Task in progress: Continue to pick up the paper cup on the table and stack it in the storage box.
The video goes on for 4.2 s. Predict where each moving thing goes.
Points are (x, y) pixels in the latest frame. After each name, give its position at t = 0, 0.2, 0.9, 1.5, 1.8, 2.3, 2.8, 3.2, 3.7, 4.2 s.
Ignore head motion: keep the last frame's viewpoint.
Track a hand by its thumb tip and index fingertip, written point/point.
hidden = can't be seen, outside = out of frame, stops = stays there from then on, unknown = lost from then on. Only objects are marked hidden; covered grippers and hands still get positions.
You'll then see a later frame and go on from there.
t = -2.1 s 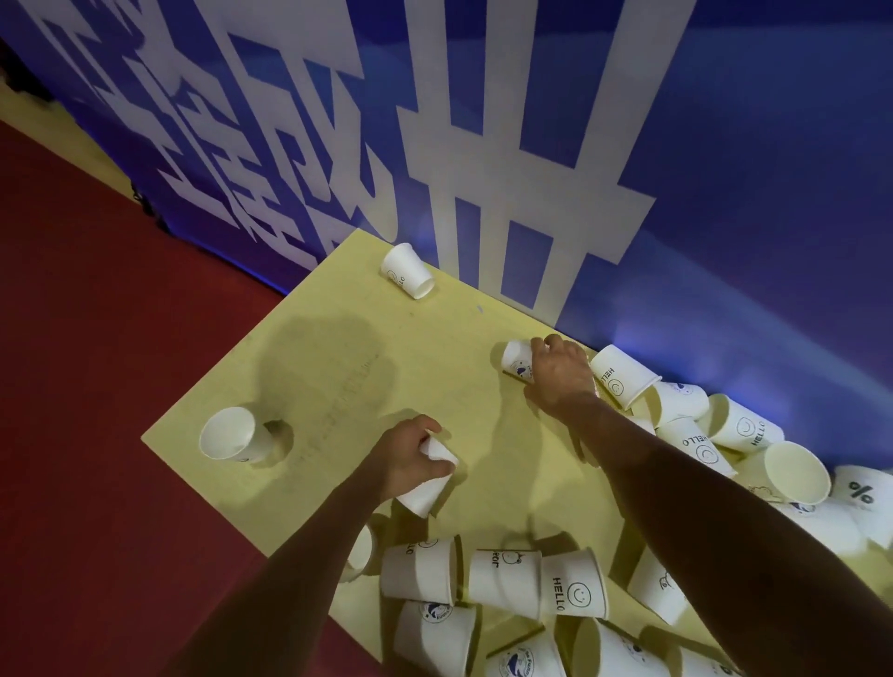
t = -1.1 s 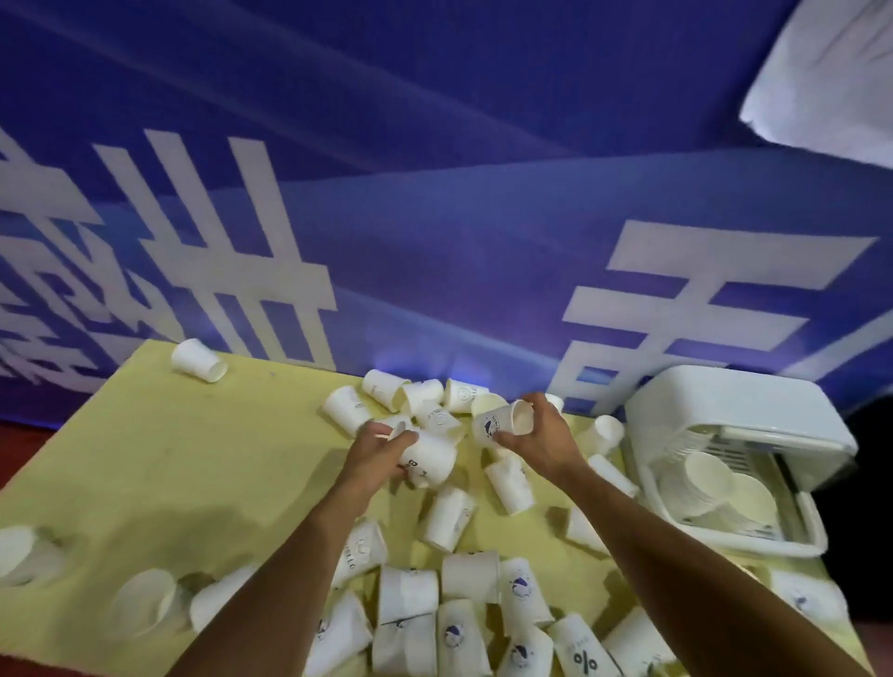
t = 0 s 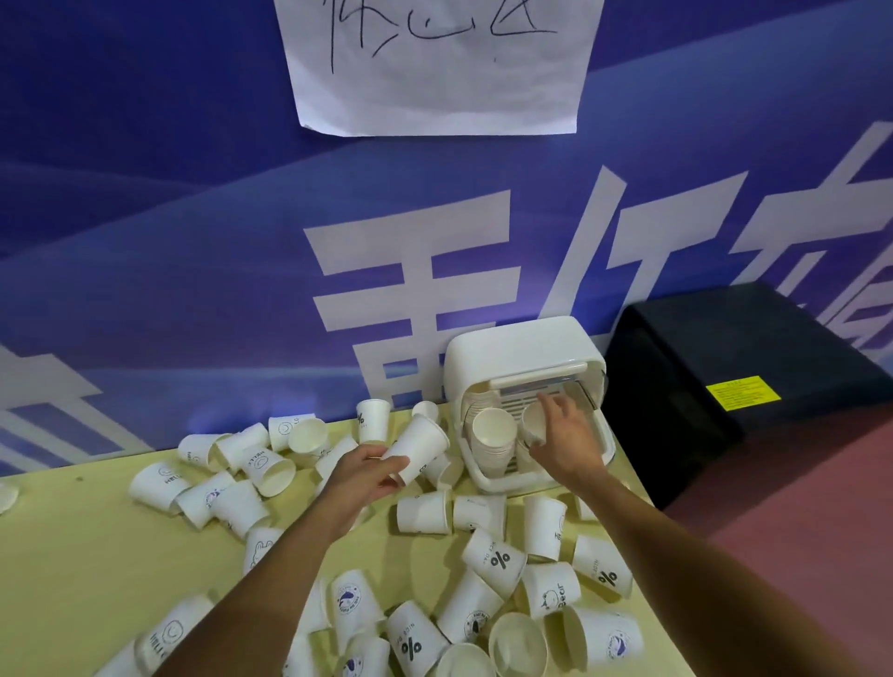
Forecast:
white paper cup with dark print: (416, 448) (409, 448) (445, 431) (543, 422) (536, 428) stops
white paper cup with small print: (158, 486) (158, 486) (158, 486) (158, 486) (158, 486) (158, 486) (158, 486) (158, 486) (150, 487) (96, 524)
left hand: (407, 459)/(395, 454) (401, 461)/(390, 454) (417, 462)/(414, 446) (415, 477)/(413, 470) (401, 484)/(396, 477) (294, 518)/(289, 510) (104, 597)/(101, 591) (58, 619)/(50, 614) (38, 612)/(35, 604) outside
right hand: (531, 445)/(542, 394) (524, 442)/(536, 401) (446, 427)/(466, 404) (532, 438)/(559, 398) (520, 437)/(548, 400) (380, 461)/(397, 424) (214, 517)/(233, 472) (139, 521)/(160, 483) (138, 511)/(158, 473) (92, 547)/(111, 503)

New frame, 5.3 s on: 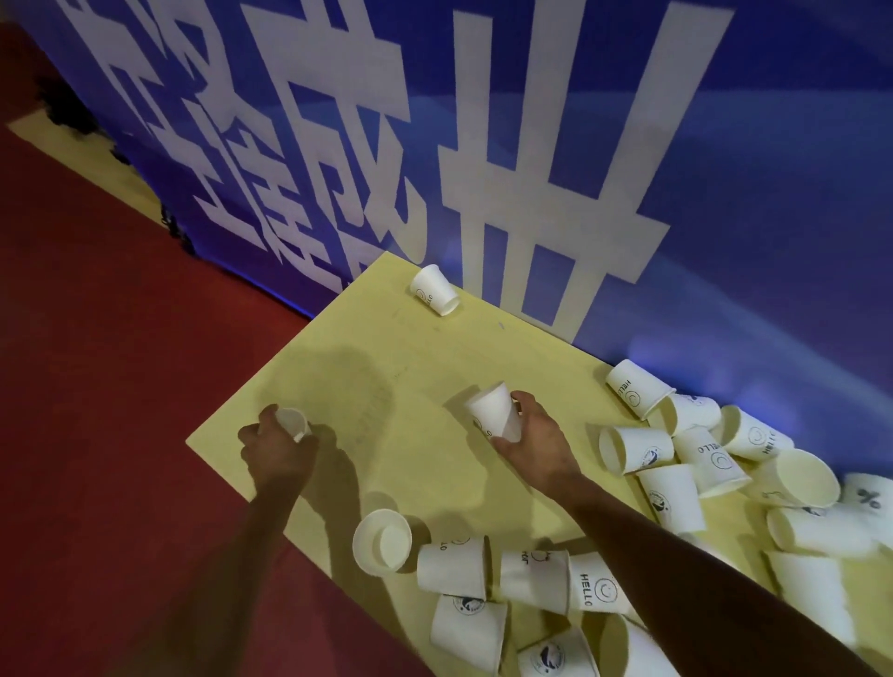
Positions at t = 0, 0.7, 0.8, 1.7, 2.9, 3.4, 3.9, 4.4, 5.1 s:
white paper cup with small print: (494, 413) (787, 468) outside outside hidden hidden hidden hidden hidden
white paper cup: (290, 426) (636, 450) (723, 461) outside outside outside outside outside outside
left hand: (311, 441)/(273, 414) (651, 470)/(630, 404) (738, 498)/(717, 424) outside outside outside outside outside outside
right hand: (492, 438)/(514, 395) (791, 511)/(821, 455) outside outside outside outside outside outside outside

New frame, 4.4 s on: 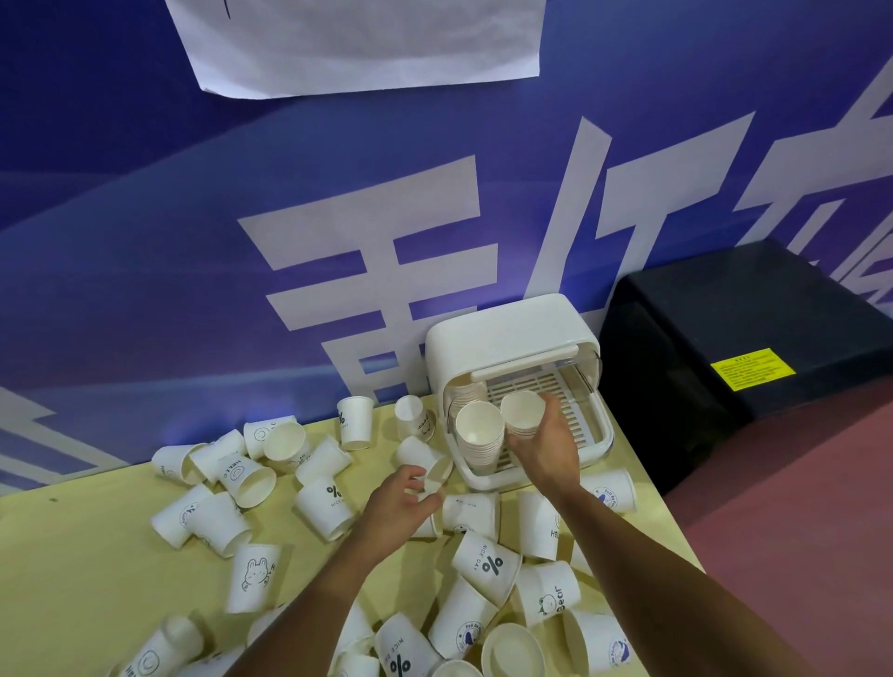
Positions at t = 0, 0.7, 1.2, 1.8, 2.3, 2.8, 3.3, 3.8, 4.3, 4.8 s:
white paper cup: (522, 415) (511, 395) stops
white HELLO smiley paper cup: outside outside outside outside outside outside outside outside (29, 537) (115, 544)
stack of white paper cups: (520, 430) (514, 407) (509, 401) stops
left hand: (443, 491)/(429, 471) (420, 492)/(406, 472) (354, 501)/(338, 483) (145, 576)/(134, 560) outside outside outside outside (2, 551)/outside (66, 564)/(62, 543)
right hand: (500, 436)/(538, 395) (492, 416)/(526, 377) (449, 461)/(460, 427) (211, 513)/(225, 472) (63, 574)/(81, 531) (41, 582)/(62, 541) (65, 582)/(81, 547) (85, 569)/(102, 538) (125, 553)/(124, 529) (167, 530)/(161, 493)

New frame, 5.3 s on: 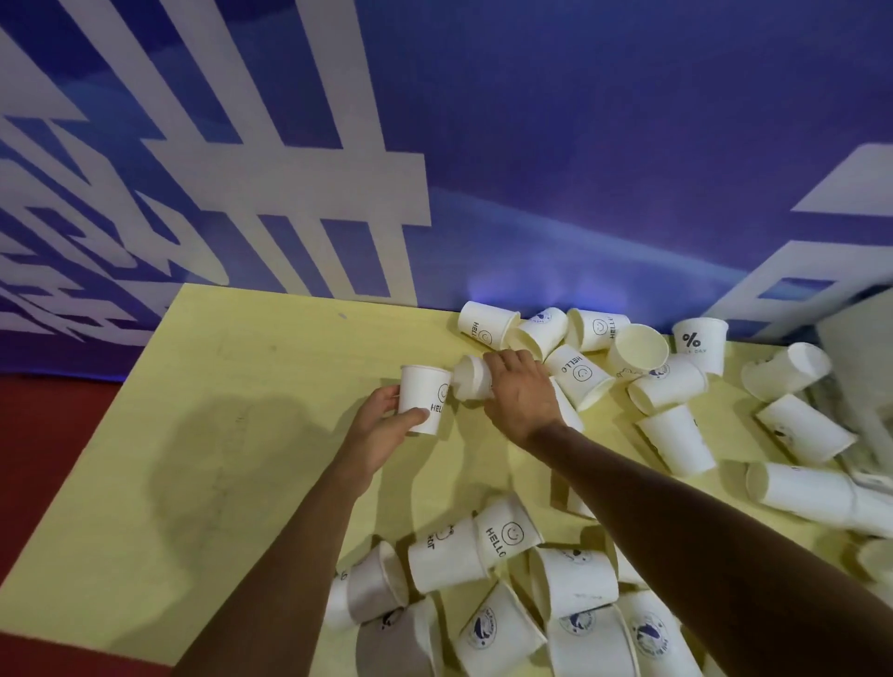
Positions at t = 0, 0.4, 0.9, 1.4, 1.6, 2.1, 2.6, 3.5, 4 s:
white HELLO smiley paper cup: (423, 398) (499, 372) (848, 415) outside outside outside outside outside outside
white paper cup with blue logo: (474, 378) (569, 339) outside outside outside outside outside outside hidden
left hand: (426, 412)/(412, 392) (513, 389)/(482, 357) (879, 445)/(816, 390) outside outside outside outside/(886, 455) outside outside/(888, 488)
right hand: (490, 400)/(490, 366) (559, 369)/(578, 333) outside outside outside outside outside outside outside

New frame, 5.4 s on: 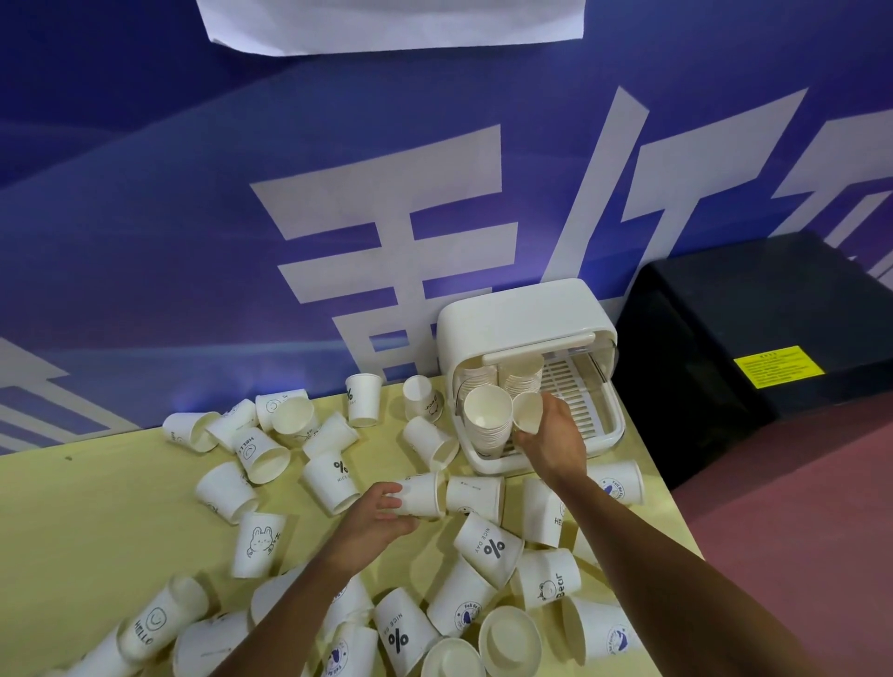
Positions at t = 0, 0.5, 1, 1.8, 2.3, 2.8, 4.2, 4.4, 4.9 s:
white HELLO smiley paper cup: (527, 415) (530, 423) (549, 421) (549, 419) (545, 416) (524, 429) (509, 428) (509, 428) hidden
white paper cup with rabbit drawing: (257, 544) (257, 544) (257, 544) (257, 544) (257, 544) (257, 544) (260, 536) (257, 530) (359, 465)
white paper cup with percent sign: (331, 482) (331, 482) (331, 482) (331, 482) (331, 482) (331, 482) (313, 488) (320, 483) (431, 399)
left hand: (417, 522)/(406, 492) (417, 509)/(407, 477) (380, 517)/(368, 486) (389, 514)/(377, 483) (413, 520)/(402, 489) (402, 510)/(388, 480) (263, 552)/(243, 533) (262, 546)/(241, 526) (367, 484)/(344, 454)
right hand: (511, 433)/(535, 400) (511, 437)/(540, 402) (501, 453)/(526, 420) (528, 441)/(536, 415) (533, 437)/(560, 402) (509, 441)/(533, 407) (312, 511)/(336, 477) (317, 507)/(344, 465) (418, 426)/(463, 369)

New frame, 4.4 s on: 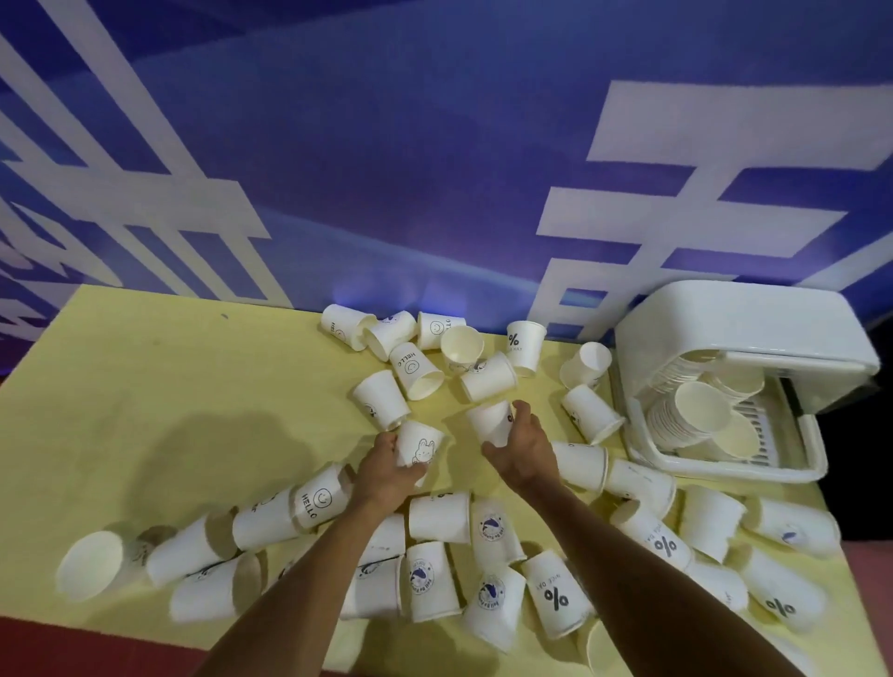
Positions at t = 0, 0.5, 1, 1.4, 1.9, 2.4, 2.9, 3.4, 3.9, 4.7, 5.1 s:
white paper cup with rabbit drawing: (417, 447) (556, 423) (612, 437) (589, 458) (631, 447) (677, 470) (815, 432) (754, 434) stops
white paper cup with percent sign: (493, 423) (706, 390) (811, 434) (768, 428) (786, 456) (786, 456) hidden hidden hidden hidden hidden
plain white paper cup: (579, 465) (579, 465) (579, 465) (579, 465) (579, 465) (579, 465) (579, 465) (575, 463) (574, 465) (655, 439) (805, 422)
left hand: (425, 465)/(400, 438) (565, 445)/(535, 405) (616, 463)/(584, 417) (594, 476)/(567, 433) (635, 464)/(607, 422) (686, 499)/(654, 448) (594, 491)/(576, 450) (580, 481)/(562, 435) (569, 480)/(576, 443) (666, 478)/(641, 435) (629, 479)/(618, 449)
right hand: (484, 446)/(512, 412) (671, 411)/(738, 366) (769, 453)/(833, 415) (734, 443)/(795, 411) (704, 439)/(701, 434) (678, 465)/(689, 441) (782, 441)/(831, 412) (733, 444)/(785, 413) (730, 479)/(753, 453) (672, 455)/(679, 439) (797, 440)/(835, 428)

